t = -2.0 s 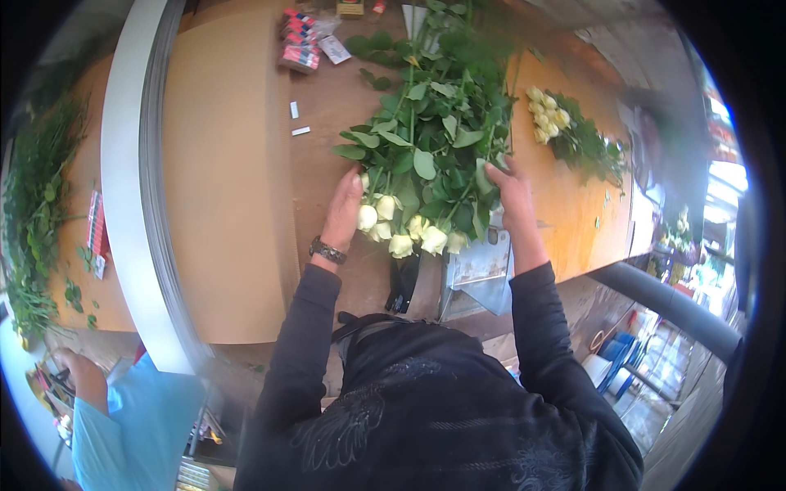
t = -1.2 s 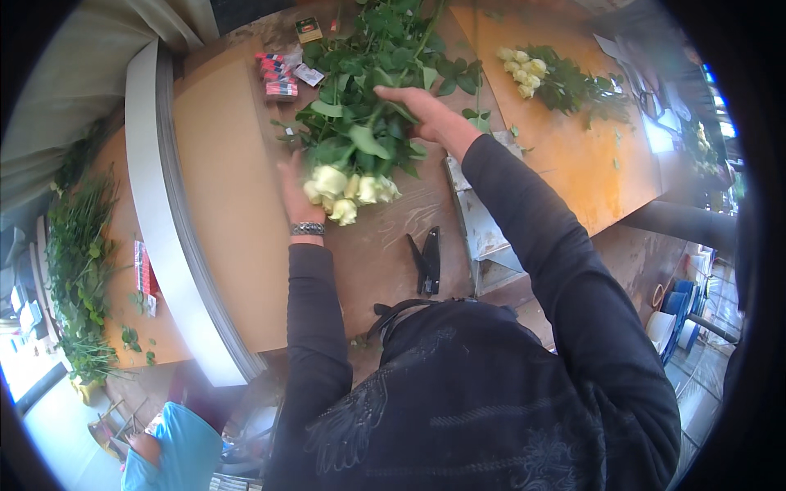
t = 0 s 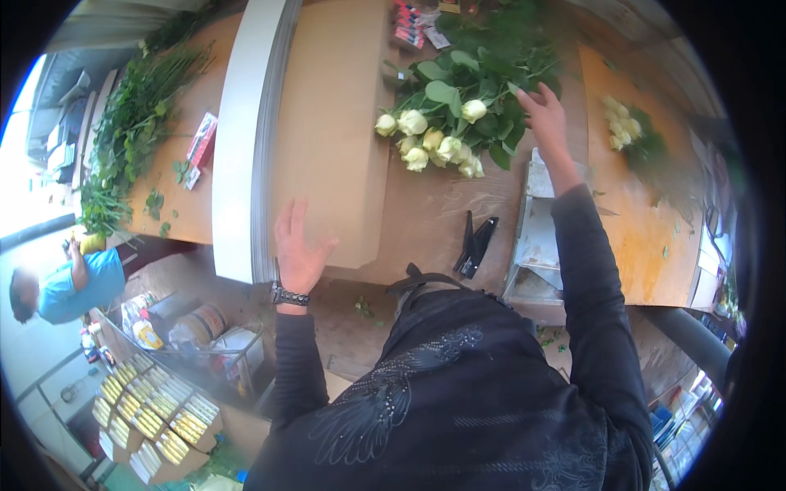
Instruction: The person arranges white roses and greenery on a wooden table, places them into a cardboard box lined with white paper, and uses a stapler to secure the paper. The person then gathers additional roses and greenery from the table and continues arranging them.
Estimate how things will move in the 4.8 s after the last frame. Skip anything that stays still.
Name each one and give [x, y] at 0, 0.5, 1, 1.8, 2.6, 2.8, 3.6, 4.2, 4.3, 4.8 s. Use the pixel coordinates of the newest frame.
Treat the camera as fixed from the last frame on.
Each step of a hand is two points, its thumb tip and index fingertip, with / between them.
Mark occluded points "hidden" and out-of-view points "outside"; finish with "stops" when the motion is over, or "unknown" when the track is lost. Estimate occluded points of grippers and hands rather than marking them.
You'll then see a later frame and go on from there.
brown corrugated cardboard sheet: [329, 135] [329, 135] [316, 114] [599, 217] [582, 242] [581, 237] [554, 240] [562, 240] stops
long white paper strip: [239, 135] [239, 135] [239, 135] [239, 135] [239, 135] [239, 135] [239, 135] [243, 110] [238, 108] [248, 112]
left hand: [328, 239]/[305, 199] [320, 261]/[318, 216] [293, 231]/[292, 219] [561, 341]/[580, 335] [556, 297]/[564, 262] [555, 285]/[558, 264] [269, 244]/[220, 232] [244, 244]/[201, 225] [238, 244]/[195, 225] [268, 243]/[243, 235]
right hand: [516, 91]/[535, 84] [562, 183]/[566, 154] [576, 209]/[579, 178] [630, 231]/[631, 203] [611, 204]/[614, 186] [602, 200]/[601, 193] [600, 225]/[604, 201] [610, 259]/[617, 234] [612, 257]/[619, 233] [643, 232]/[649, 213]

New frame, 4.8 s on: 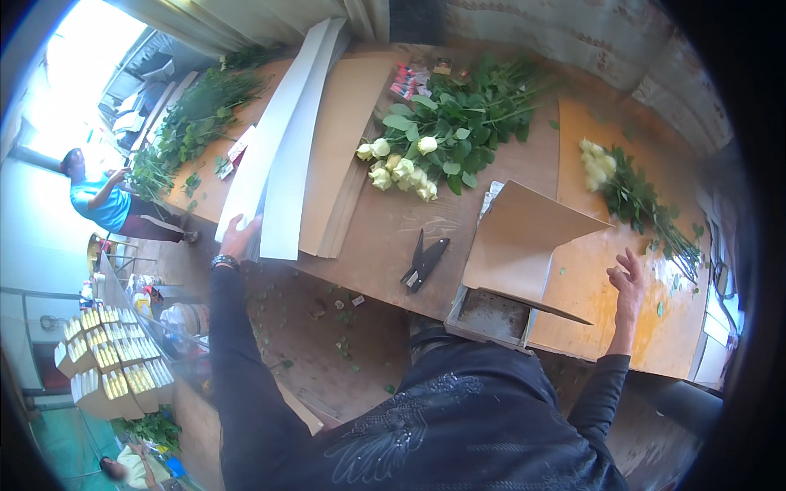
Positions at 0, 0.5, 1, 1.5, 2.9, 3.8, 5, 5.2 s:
brown corrugated cardboard sheet: [513, 255] [513, 255] [513, 255] [513, 255] [513, 255] [524, 255] [527, 273] [523, 272]
long white paper strip: [273, 123] [573, 183] [655, 241] [645, 243] [638, 216] [651, 219] [545, 199] [539, 202]
long white paper strip: [292, 153] [292, 153] [293, 145] [278, 135] [256, 165] stops
left hand: [258, 220]/[245, 217] [519, 337]/[489, 245] [284, 243]/[271, 256] [229, 239]/[229, 242] [580, 240]/[569, 223] [475, 284]/[486, 276] [499, 280]/[508, 261] [497, 289]/[506, 267]
right hand: [620, 269]/[628, 249] [550, 275]/[562, 219] [637, 266]/[651, 249] [638, 265]/[645, 249] [649, 241]/[666, 222] [678, 240]/[699, 225] [535, 241]/[536, 229] [553, 236]/[552, 228]

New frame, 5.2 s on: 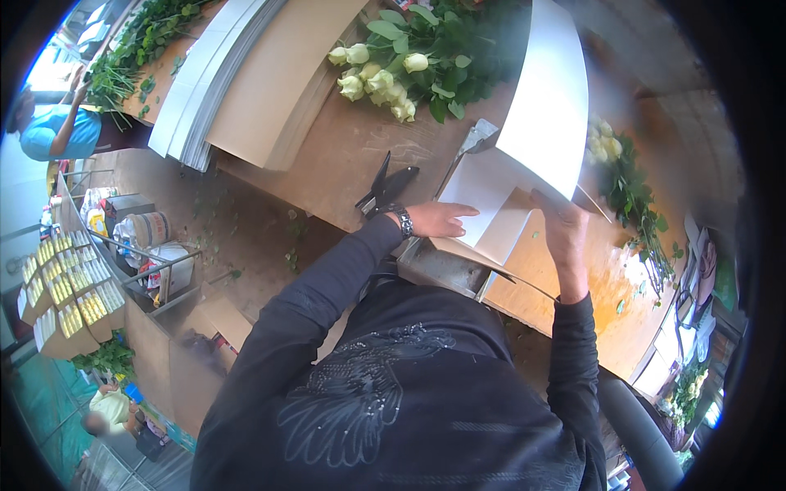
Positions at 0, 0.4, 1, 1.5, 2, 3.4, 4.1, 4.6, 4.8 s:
long white paper strip: [531, 157] [518, 164] [532, 150] [531, 155] [517, 162] [514, 119] stops
black plier stapler: [387, 188] [387, 188] [387, 188] [387, 188] [387, 188] [387, 188] [425, 152] [442, 148] [441, 149]
left hand: [462, 236]/[476, 213] [461, 248]/[470, 220] [463, 243]/[469, 199] [458, 243]/[465, 209] [436, 212]/[420, 191] [373, 180]/[400, 173] [413, 176]/[422, 157] [414, 160]/[434, 132] [411, 155]/[428, 135]
right hand: [539, 200]/[539, 190] [521, 194]/[525, 186] [583, 170]/[582, 157] [493, 234]/[488, 192] [484, 224]/[486, 192] [456, 244]/[459, 185] unknown

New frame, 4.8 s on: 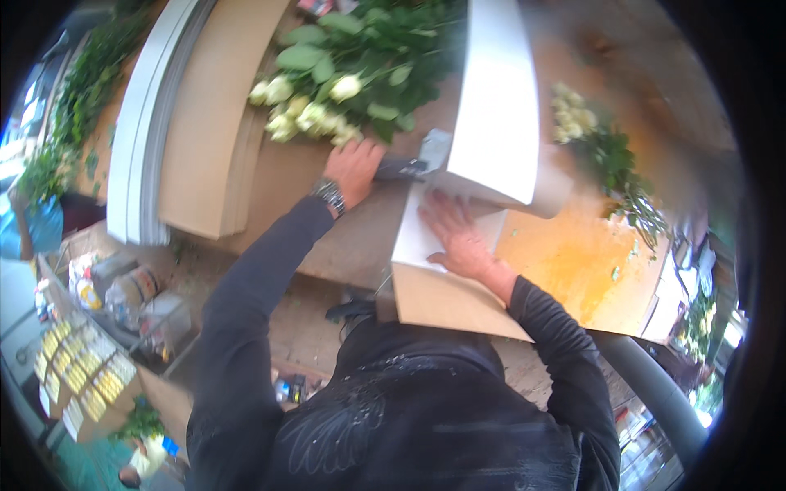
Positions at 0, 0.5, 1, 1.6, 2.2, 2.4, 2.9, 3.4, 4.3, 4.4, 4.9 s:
black plier stapler: [395, 168] [377, 172] [346, 190] stops
small bunch of white roses: [602, 153] [602, 153] [598, 153] [609, 157] [621, 158] [623, 162] [625, 158] [606, 155] [619, 178] [621, 165] [598, 178]
left hand: [366, 178]/[379, 153] [354, 185]/[366, 159] [363, 229]/[359, 190] [361, 232]/[363, 207] [360, 232]/[360, 212] [361, 232]/[362, 212] [362, 233]/[364, 208] [362, 235]/[367, 200] stops
right hand: [435, 259]/[426, 210] [578, 181]/[584, 165] [597, 143]/[599, 116] [628, 161]/[626, 135] [622, 141]/[627, 131] [622, 155]/[626, 146] [621, 156]/[624, 138] [596, 147]/[598, 128] [607, 169]/[612, 148] [607, 158]/[611, 140] [589, 170]/[588, 148]

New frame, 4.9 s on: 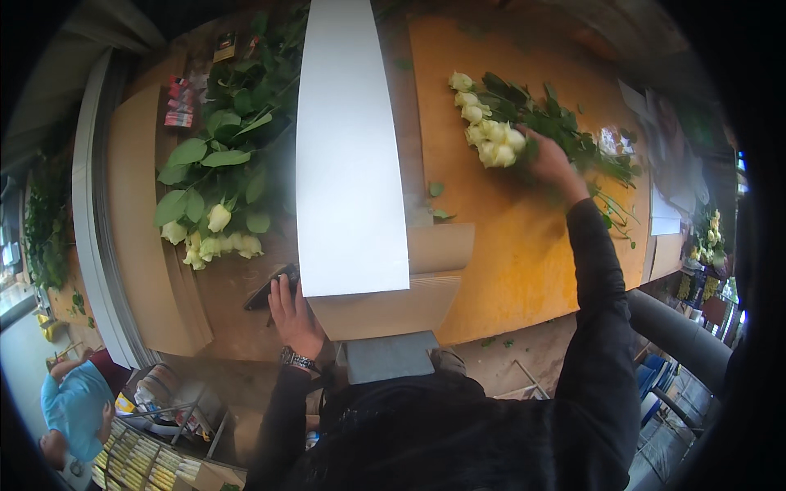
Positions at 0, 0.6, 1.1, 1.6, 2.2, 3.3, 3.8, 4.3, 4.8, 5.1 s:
brown corrugated cardboard sheet: [424, 280] [424, 280] [410, 324] [409, 338] [397, 344] stops
small bunch of white roses: [538, 160] [641, 158] [622, 296] [427, 298] [417, 281] [424, 286] [427, 287] [431, 291] [418, 285] [419, 287]
left hand: [312, 313]/[299, 284] [313, 307]/[304, 282] [361, 371]/[374, 356] [384, 360]/[394, 350] [352, 334]/[353, 318] [370, 320]/[371, 310] [366, 321]/[370, 307] [367, 326]/[365, 307] [362, 321]/[353, 292] [360, 323]/[363, 305]
right hand: [526, 153]/[517, 128] [634, 153]/[645, 134] [615, 285]/[612, 261] [419, 304]/[400, 275] [424, 309]/[411, 293] [464, 289]/[456, 278] [462, 298]/[446, 285] [474, 287]/[465, 282] [444, 289]/[435, 283] [455, 283]/[447, 275]

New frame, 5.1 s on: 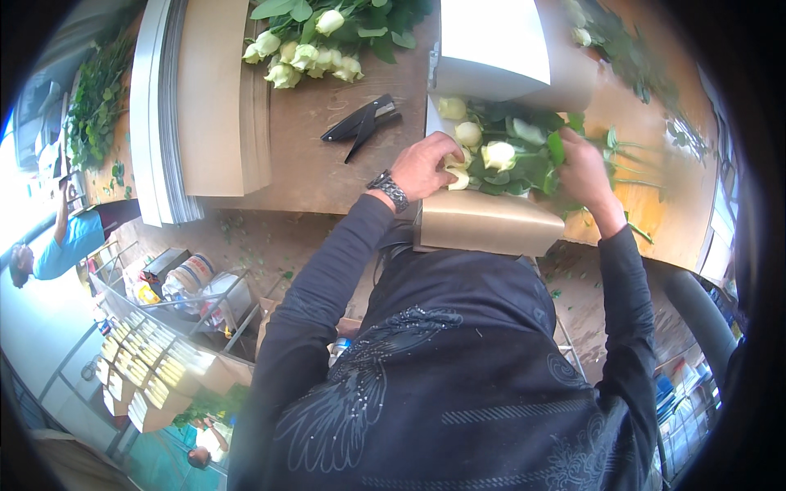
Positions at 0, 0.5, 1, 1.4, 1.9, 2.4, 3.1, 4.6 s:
small bunch of white roses: [522, 150] [512, 145] [520, 152] [520, 151] [519, 150] [518, 147] [517, 154] [536, 158]
left hand: [451, 180]/[459, 159] [454, 179]/[458, 155] [454, 176]/[458, 157] [450, 172]/[458, 155] [460, 165]/[460, 134] [464, 161]/[463, 136] [458, 161]/[459, 134] [444, 162]/[466, 129]
right hand: [558, 156]/[551, 145] [514, 137]/[505, 121] [524, 146]/[518, 143] [518, 151]/[504, 140] [516, 159]/[496, 143] [500, 125]/[481, 102] [509, 133]/[494, 115] [575, 127]/[578, 119]

